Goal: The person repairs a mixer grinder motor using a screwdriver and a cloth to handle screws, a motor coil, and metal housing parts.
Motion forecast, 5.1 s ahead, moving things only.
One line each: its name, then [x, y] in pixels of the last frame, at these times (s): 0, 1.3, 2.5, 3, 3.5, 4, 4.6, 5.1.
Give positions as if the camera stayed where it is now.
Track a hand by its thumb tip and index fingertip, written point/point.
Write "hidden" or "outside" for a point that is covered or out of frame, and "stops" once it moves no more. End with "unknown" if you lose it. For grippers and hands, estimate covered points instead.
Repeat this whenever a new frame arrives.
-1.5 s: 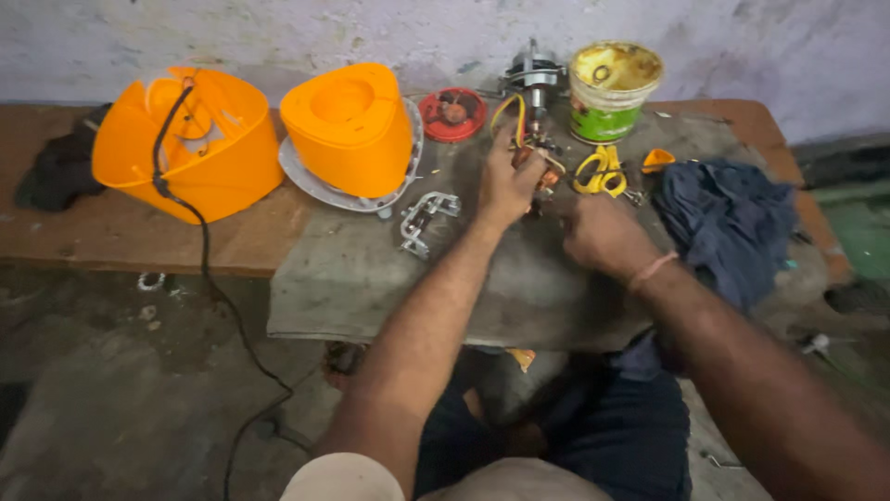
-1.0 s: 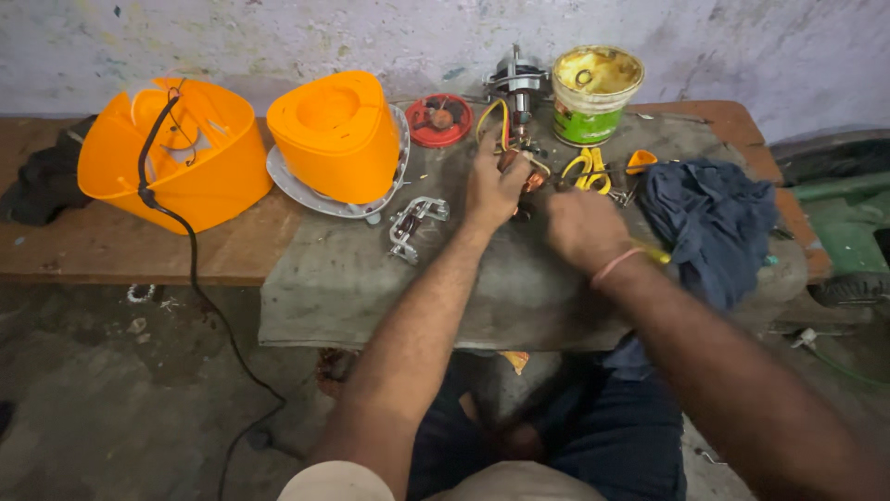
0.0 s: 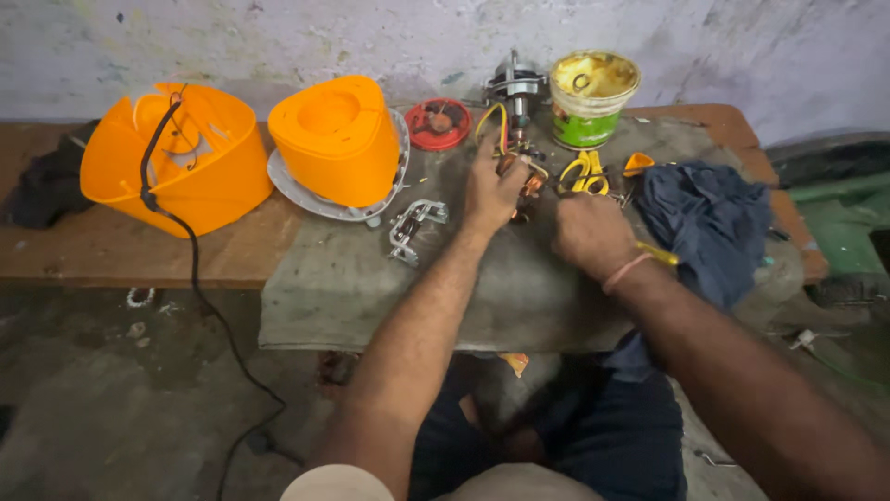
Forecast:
yellow-handled screwdriver: [612, 230] [597, 233] [587, 226] [593, 229] [658, 222] [713, 190] stops
right hand: [558, 242]/[565, 233] [550, 226]/[550, 222] [553, 222]/[531, 210] [556, 226]/[536, 216] [615, 208]/[607, 189] [581, 216]/[576, 199] [552, 238]/[533, 206] [546, 228]/[532, 209]

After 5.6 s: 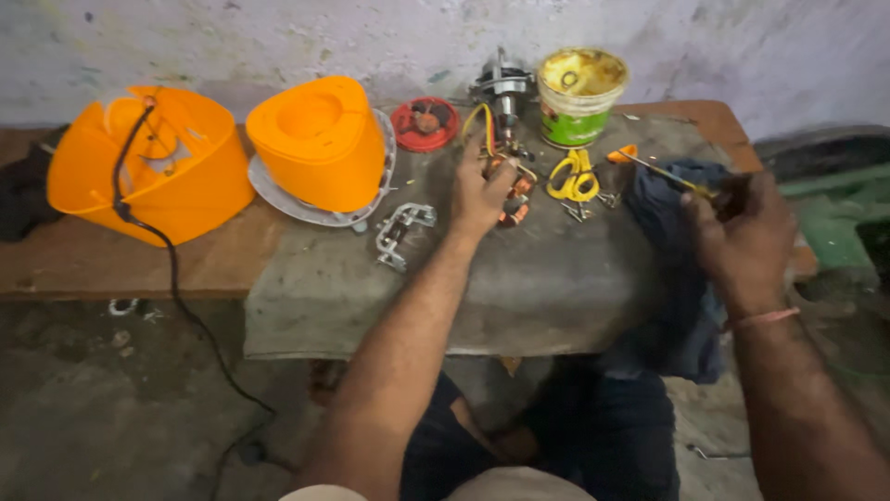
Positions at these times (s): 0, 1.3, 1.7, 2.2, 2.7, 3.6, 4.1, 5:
yellow-handled screwdriver: [699, 189] [624, 197] [609, 196] stops
blue-grey cloth: [681, 257] [681, 257] [681, 257] [706, 263] [809, 269] [715, 404] [588, 358] [596, 378]
left hand: [512, 167]/[498, 135] [512, 168]/[498, 136] [512, 167]/[495, 134] [512, 164]/[498, 130] [509, 163]/[483, 130] [614, 333]/[613, 315] [525, 280]/[527, 282] [573, 280]/[574, 265]
right hand: [695, 204]/[726, 213] [642, 202]/[641, 182] [651, 181]/[668, 174] [706, 198]/[731, 186] [854, 163]/[856, 166] [648, 262]/[670, 251] [645, 314]/[636, 303] [601, 328]/[598, 333]

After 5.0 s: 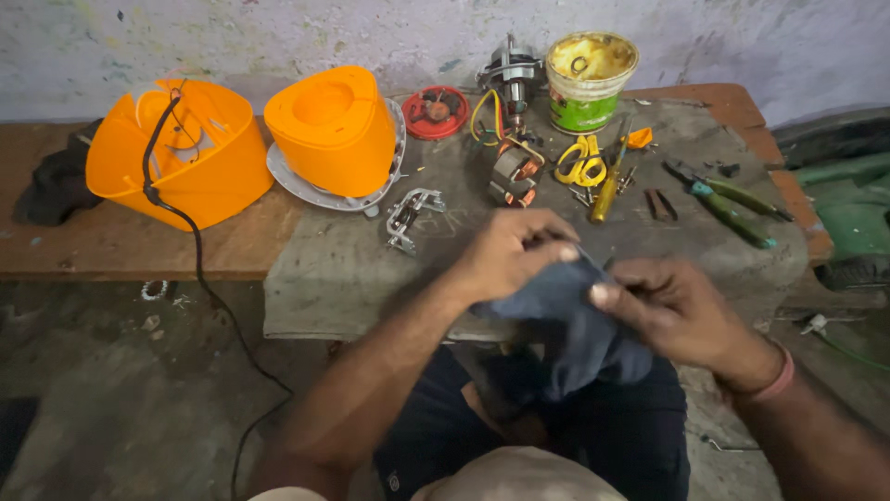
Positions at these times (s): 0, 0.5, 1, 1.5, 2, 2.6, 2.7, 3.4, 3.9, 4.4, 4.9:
blue-grey cloth: [567, 320] [551, 305] [593, 270] [566, 321] [562, 316] [559, 304] [559, 304] [554, 308] [555, 308] [556, 311] [549, 308]
left hand: [570, 253]/[573, 239] [579, 243]/[586, 228] [593, 233]/[602, 217] [558, 139]/[556, 125] [551, 145]/[543, 151] stops
right hand: [598, 301]/[596, 306] [591, 287]/[597, 199] [673, 175]/[649, 166] [556, 239]/[558, 230] [541, 228]/[546, 224] [537, 213]/[543, 216] [540, 215]/[543, 217] [534, 212]/[541, 215] [540, 217]/[547, 220] [542, 227]/[546, 230] [539, 220]/[545, 223]

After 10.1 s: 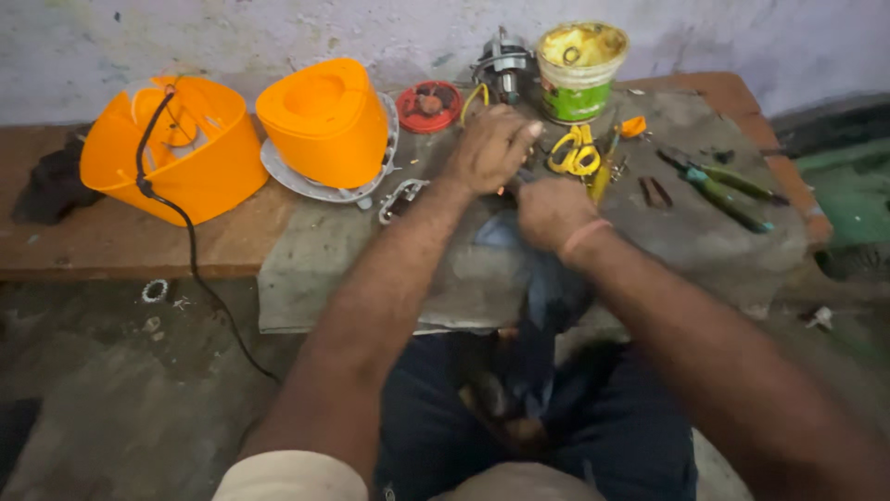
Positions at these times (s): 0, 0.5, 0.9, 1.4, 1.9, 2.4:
blue-grey cloth: [548, 299] [547, 298] [574, 282] [571, 308] [559, 309] [550, 314]
left hand: [538, 127]/[529, 138] [532, 128]/[523, 142] [541, 129]/[526, 144] [525, 200]/[554, 137] [483, 181]/[532, 141] [497, 182]/[524, 151]
right hand: [528, 205]/[532, 207] [539, 218]/[533, 206] [630, 221]/[604, 198] [552, 230]/[554, 189] [526, 212]/[534, 204] [510, 209]/[514, 211]

